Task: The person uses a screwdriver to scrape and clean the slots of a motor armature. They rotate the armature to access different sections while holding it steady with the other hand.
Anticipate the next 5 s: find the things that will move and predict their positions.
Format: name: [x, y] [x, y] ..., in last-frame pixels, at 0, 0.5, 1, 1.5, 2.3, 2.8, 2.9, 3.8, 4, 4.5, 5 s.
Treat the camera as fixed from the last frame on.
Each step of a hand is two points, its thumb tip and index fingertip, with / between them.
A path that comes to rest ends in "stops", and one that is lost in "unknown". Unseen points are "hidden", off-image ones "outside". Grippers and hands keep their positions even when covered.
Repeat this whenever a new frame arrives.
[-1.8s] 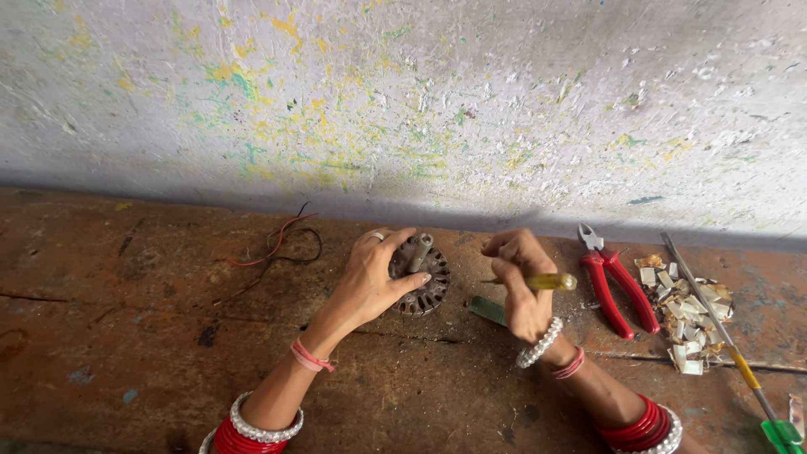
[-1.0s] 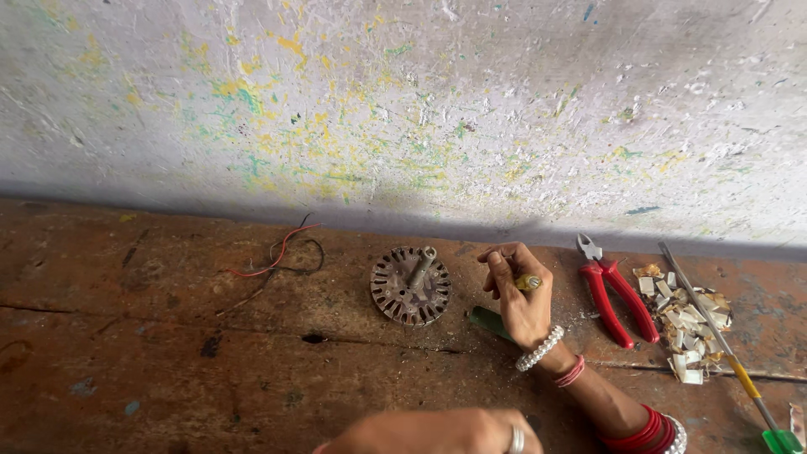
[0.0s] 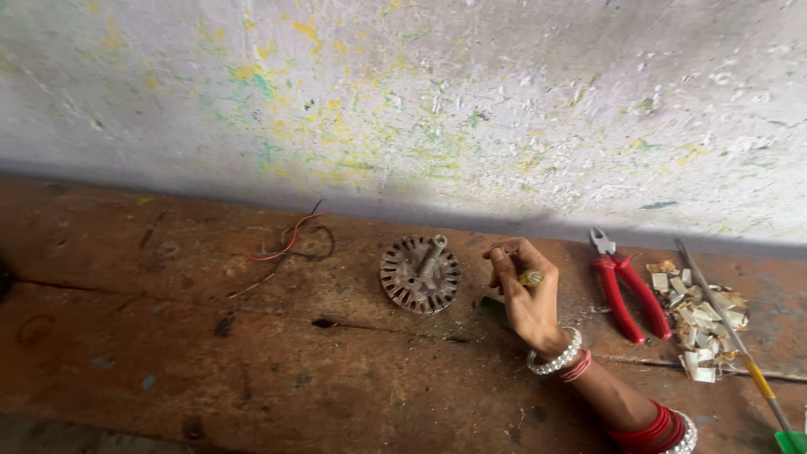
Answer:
round slotted metal motor armature: [420, 274] [420, 274] [420, 274] [420, 274] [422, 258] stops
small yellow-handled screwdriver: [523, 279] [514, 281] [523, 278] [520, 287] [504, 282] [489, 299] [489, 302] [511, 244] [520, 252] [495, 253] [495, 281]
left hand: [439, 302]/[437, 286] [448, 306]/[447, 285] [459, 335]/[460, 304] [387, 338]/[367, 260] [425, 303]/[427, 233] [431, 302]/[431, 227] [431, 302]/[432, 227] [430, 306]/[430, 228] [430, 308]/[434, 231] [430, 304]/[432, 231] [432, 304]/[420, 224]
right hand: [494, 250]/[486, 257] [486, 256]/[480, 262] [494, 251]/[487, 258] [495, 265]/[488, 271] [483, 272]/[483, 272] [475, 307]/[472, 296] [469, 297]/[470, 294] [535, 243]/[517, 238] [536, 232]/[526, 240] [496, 261]/[493, 253] [496, 281]/[494, 278]

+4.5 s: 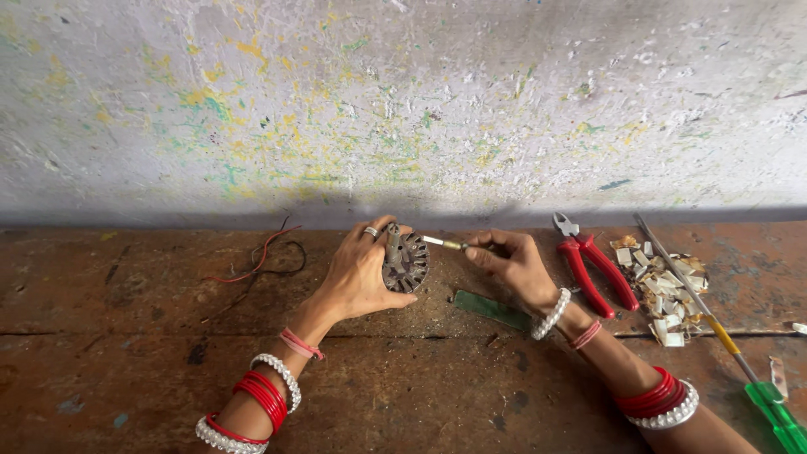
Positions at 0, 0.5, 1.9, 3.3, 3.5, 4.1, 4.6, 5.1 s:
small yellow-handled screwdriver: [469, 248] [470, 274] [469, 273] [471, 276] [469, 275] [470, 275] [468, 282] [469, 282]
right hand: [471, 255]/[467, 248] [471, 274]/[469, 272] [472, 275]/[464, 269] [473, 278]/[470, 274] [473, 279]/[466, 273] [472, 278]/[464, 269] [470, 277]/[465, 277] [472, 279]/[465, 277]

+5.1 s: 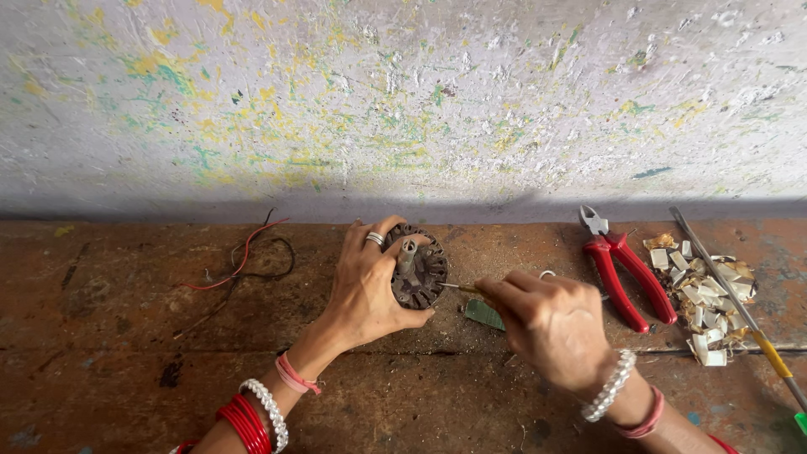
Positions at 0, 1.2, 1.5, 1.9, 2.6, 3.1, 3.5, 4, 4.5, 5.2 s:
small yellow-handled screwdriver: [485, 294] [481, 285] [485, 285] [488, 280] [490, 284] [489, 281] [494, 274] [484, 279] [482, 291] [483, 286]
left hand: [429, 319]/[422, 241] [440, 317]/[405, 226] [437, 309]/[419, 254] [423, 286]/[427, 261] [417, 283]/[422, 270] [418, 287]/[425, 272] [416, 273]/[419, 252] [413, 271]/[401, 219] [417, 278]/[405, 220] [410, 266]/[402, 220]
right hand: [489, 290]/[481, 287] [504, 295]/[480, 274] [496, 289]/[478, 278] [500, 278]/[480, 272] [487, 283]/[480, 277] [498, 279]/[483, 275] [497, 281]/[484, 269] [492, 284]/[481, 273] [486, 283]/[466, 276] [490, 289]/[478, 279]

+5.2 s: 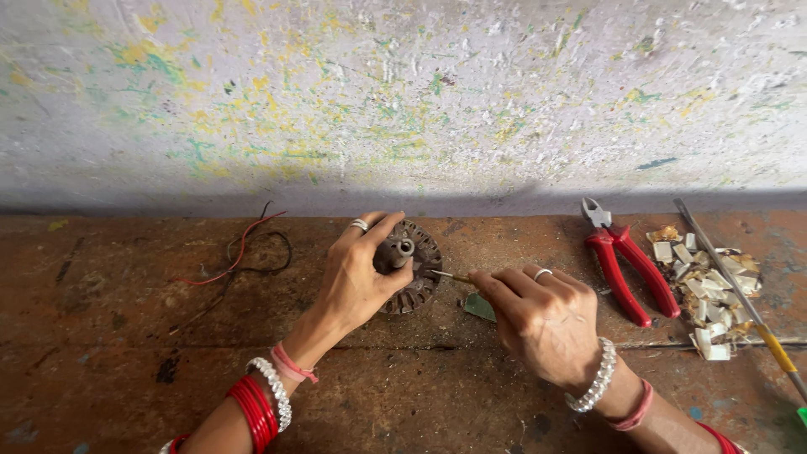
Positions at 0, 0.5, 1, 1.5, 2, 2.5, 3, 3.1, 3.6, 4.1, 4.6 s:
small yellow-handled screwdriver: [479, 282] [485, 283] [479, 286] [480, 292] [480, 288] [467, 293] [478, 287] stops
left hand: [406, 263]/[396, 216] [413, 278]/[401, 217] [415, 280]/[403, 220] [414, 282]/[406, 222] [413, 280]/[404, 222] [406, 271]/[398, 216] [411, 279]/[402, 221] [411, 277]/[400, 220] [409, 271]/[400, 219] [412, 281]/[403, 223] [403, 265]/[380, 221]
right hand: [487, 285]/[474, 275] [481, 286]/[470, 274] [478, 284]/[468, 277] [491, 287]/[467, 282] [485, 279]/[467, 279] [477, 299]/[461, 285] [481, 293]/[473, 285] [481, 287]/[473, 279] [487, 279]/[473, 279] [479, 285]/[467, 279] [486, 288]/[477, 278]

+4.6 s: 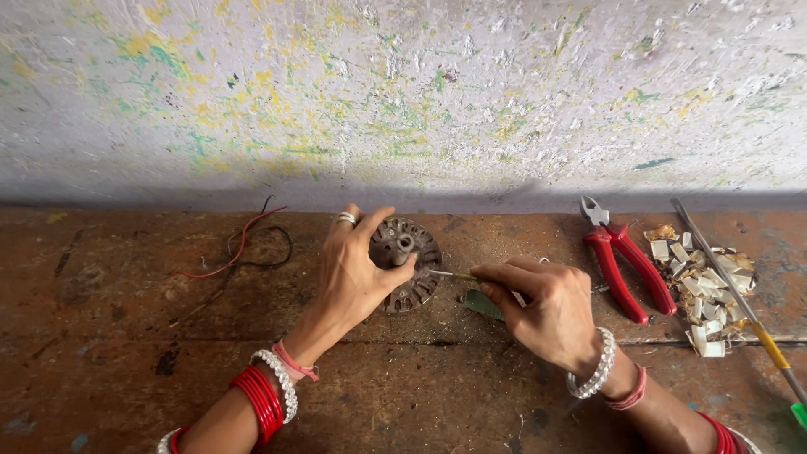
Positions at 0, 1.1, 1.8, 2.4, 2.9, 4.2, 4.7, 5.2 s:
left hand: [406, 261]/[384, 218] [417, 272]/[404, 220] [412, 267]/[397, 218] [405, 261]/[394, 221] [408, 265]/[391, 220] [411, 267]/[402, 222] [419, 276]/[396, 221] [414, 267]/[399, 221]
right hand: [488, 284]/[479, 274] [489, 281]/[479, 273] [486, 286]/[475, 279] [478, 278]/[470, 270] [497, 285]/[472, 278] [487, 285]/[476, 271] [512, 288]/[478, 274] [483, 281]/[470, 269]

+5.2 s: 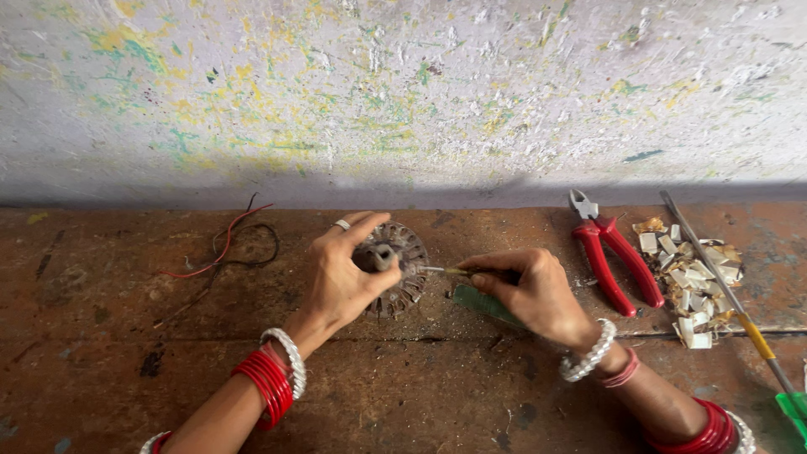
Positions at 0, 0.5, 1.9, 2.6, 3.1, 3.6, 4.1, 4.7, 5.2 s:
small yellow-handled screwdriver: [473, 272] [467, 279] [481, 283] [475, 281] [470, 291] [470, 265] [469, 272] [464, 273] [462, 277]
left hand: [401, 264]/[386, 218] [397, 259]/[376, 217] [408, 273]/[403, 225] [407, 275]/[393, 224] [409, 278]/[390, 223] [390, 257]/[375, 215] [391, 264]/[383, 220] [391, 258]/[372, 225] [401, 273]/[381, 221]
right hand: [471, 277]/[458, 265] [490, 288]/[465, 265] [485, 283]/[473, 280] [476, 285]/[465, 277] [487, 287]/[465, 279] [478, 278]/[468, 262] [474, 276]/[463, 265] [484, 274]/[462, 265] [480, 282]/[458, 269]

